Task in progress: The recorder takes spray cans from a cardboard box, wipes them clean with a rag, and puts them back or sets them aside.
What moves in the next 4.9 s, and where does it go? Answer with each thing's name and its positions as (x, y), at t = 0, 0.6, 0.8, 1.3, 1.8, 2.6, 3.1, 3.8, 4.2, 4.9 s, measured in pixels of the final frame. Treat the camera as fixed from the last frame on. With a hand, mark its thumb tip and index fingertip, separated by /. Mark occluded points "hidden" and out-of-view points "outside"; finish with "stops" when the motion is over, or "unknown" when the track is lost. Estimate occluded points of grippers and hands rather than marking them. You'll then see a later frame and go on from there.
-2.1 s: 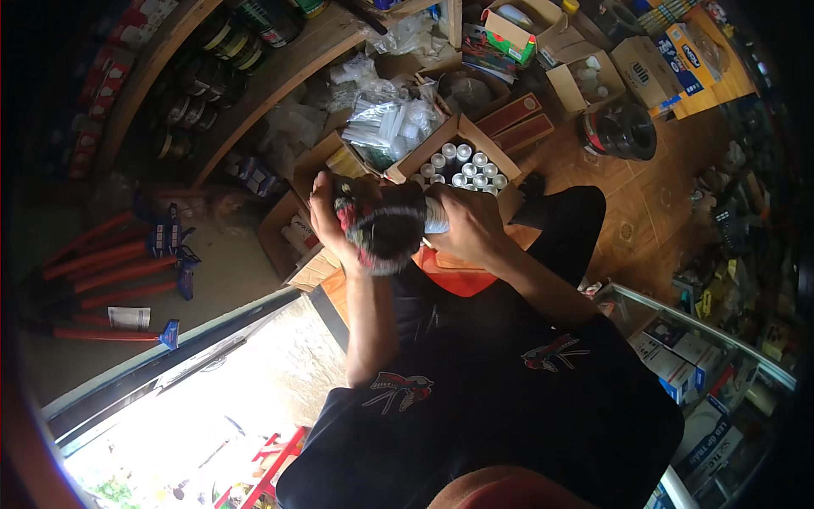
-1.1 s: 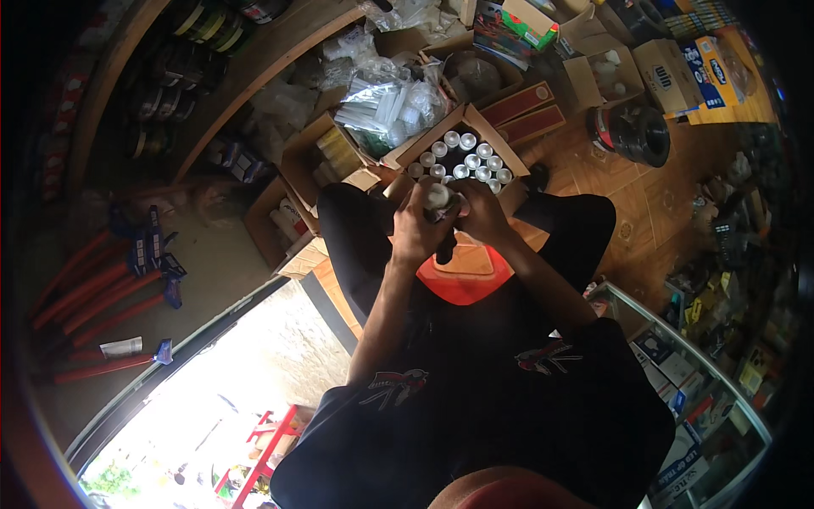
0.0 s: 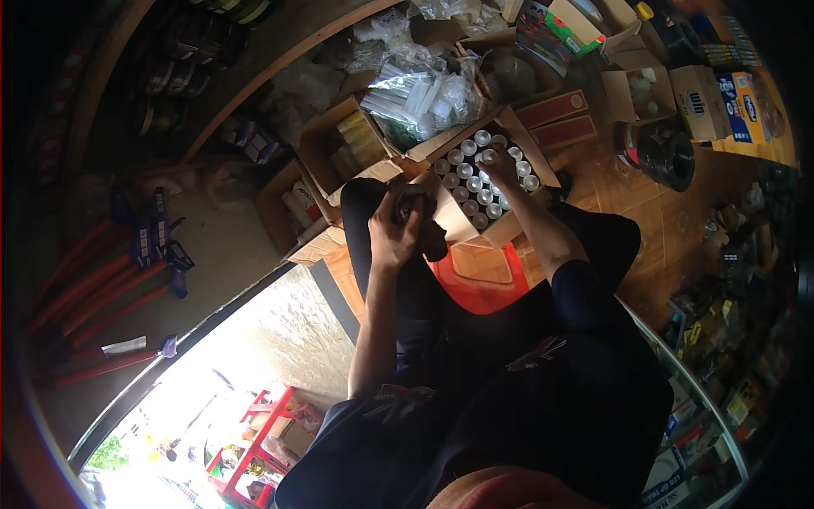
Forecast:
dark patterned rag: (420, 219) (423, 218) (423, 217) (421, 216) (430, 213) (475, 195) (465, 289) (398, 273) (449, 269) (410, 288)
white sealant tube: hidden hidden (483, 175) (483, 175) (490, 176) (518, 232) (517, 358) (479, 407) (489, 390) (473, 260)
left hand: (421, 203)/(413, 189) (427, 204)/(422, 189) (429, 205)/(425, 189) (430, 206)/(426, 190) (435, 204)/(431, 189) (470, 214)/(475, 176) (509, 293)/(450, 261) (455, 314)/(402, 227) (468, 339)/(450, 225) (366, 294)/(357, 242)
right hand: (474, 163)/(488, 145) (477, 174)/(481, 154) (486, 183)/(488, 161) (474, 187)/(491, 156) (485, 186)/(489, 168) (512, 231)/(525, 187) (536, 307)/(575, 224) (500, 389)/(477, 372) (480, 377)/(469, 356) (484, 286)/(510, 242)

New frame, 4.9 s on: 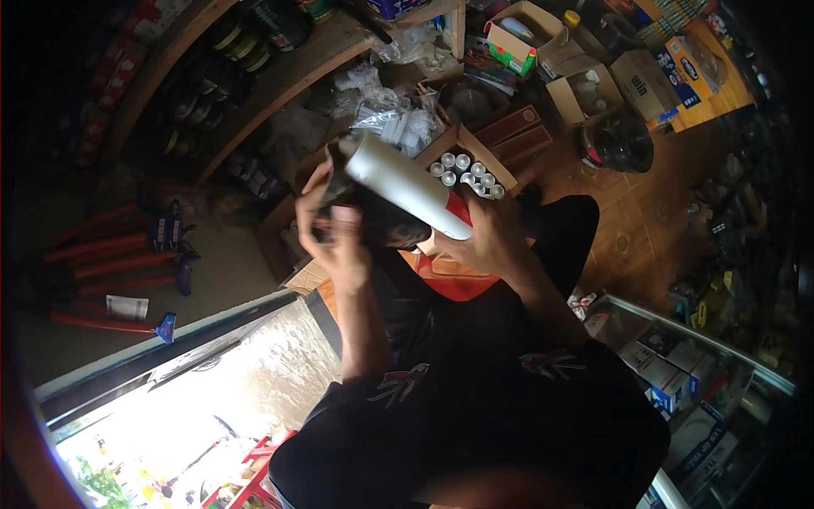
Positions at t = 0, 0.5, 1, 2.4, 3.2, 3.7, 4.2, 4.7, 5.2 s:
dark patterned rag: (362, 210) (404, 217) (429, 186) (456, 248) (459, 208) (435, 200) (453, 184) (423, 215) (432, 184)
white sealant tube: (410, 188) (452, 207) (449, 186) hidden hidden hidden hidden hidden hidden
white sealant tube: hidden hidden hidden (470, 204) (475, 207) (474, 189) (462, 250) (475, 283) (476, 272)
left hand: (327, 203)/(326, 180) (433, 213)/(426, 186) (446, 188)/(433, 174) (463, 243)/(461, 233) (482, 225)/(473, 188) (472, 199)/(449, 168) (393, 164)/(449, 165) (473, 249)/(436, 183) (441, 230)/(437, 140)
right hand: (437, 235)/(450, 191) (474, 223)/(485, 191) (560, 196)/(570, 186) (462, 210)/(470, 210) (482, 211)/(490, 200) (466, 235)/(481, 200) (461, 299)/(453, 269) (492, 316)/(460, 297) (487, 305)/(456, 296)

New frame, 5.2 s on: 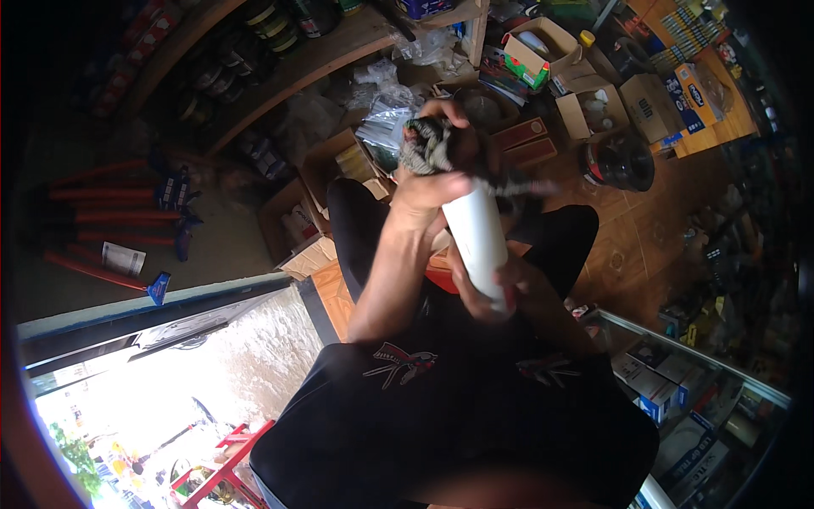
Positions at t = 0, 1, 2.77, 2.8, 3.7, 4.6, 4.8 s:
dark patterned rag: (445, 150) (475, 177) (447, 219) (446, 220) (423, 194) (425, 224) (424, 219)
white sealant tube: (480, 242) (492, 252) (479, 206) (478, 206) (476, 183) hidden hidden
left hand: (452, 189)/(452, 115) (444, 221)/(480, 130) (462, 211)/(457, 185) (465, 208)/(458, 188) (477, 197)/(467, 182) (458, 207)/(454, 205) (454, 202)/(448, 199)
right hand: (487, 279)/(456, 273) (528, 270)/(492, 303) (496, 225)/(501, 196) (497, 221)/(501, 193) (539, 208)/(546, 191) (479, 223)/(483, 222) (480, 224)/(482, 224)

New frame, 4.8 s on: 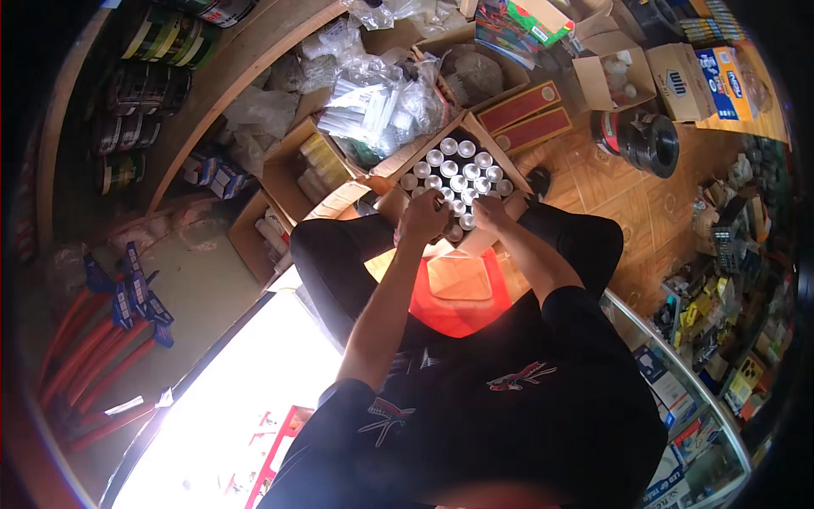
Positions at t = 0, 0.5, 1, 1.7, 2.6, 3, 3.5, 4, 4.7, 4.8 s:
dark patterned rag: (413, 229) (481, 234) (415, 299) (472, 327) (371, 314) (377, 331) (454, 211) (472, 220) (409, 230) (400, 225)
white sealant tube: (480, 207) (498, 229) (500, 265) (505, 295) (422, 300) (417, 293) (471, 212) (468, 213) hidden hidden
left hand: (449, 206)/(440, 199) (507, 246)/(505, 207) (372, 297)/(411, 235) (472, 317)/(487, 288) (353, 280)/(360, 251) (372, 307)/(384, 257) (471, 217)/(459, 197) (485, 229)/(489, 206) (440, 206)/(433, 195) (434, 198)/(422, 186)
right hand: (478, 213)/(479, 212) (517, 248)/(520, 230) (486, 293)/(503, 262) (490, 317)/(511, 282) (441, 310)/(455, 294) (435, 305)/(445, 279) (588, 227)/(604, 210) (591, 232)/(604, 220) stops

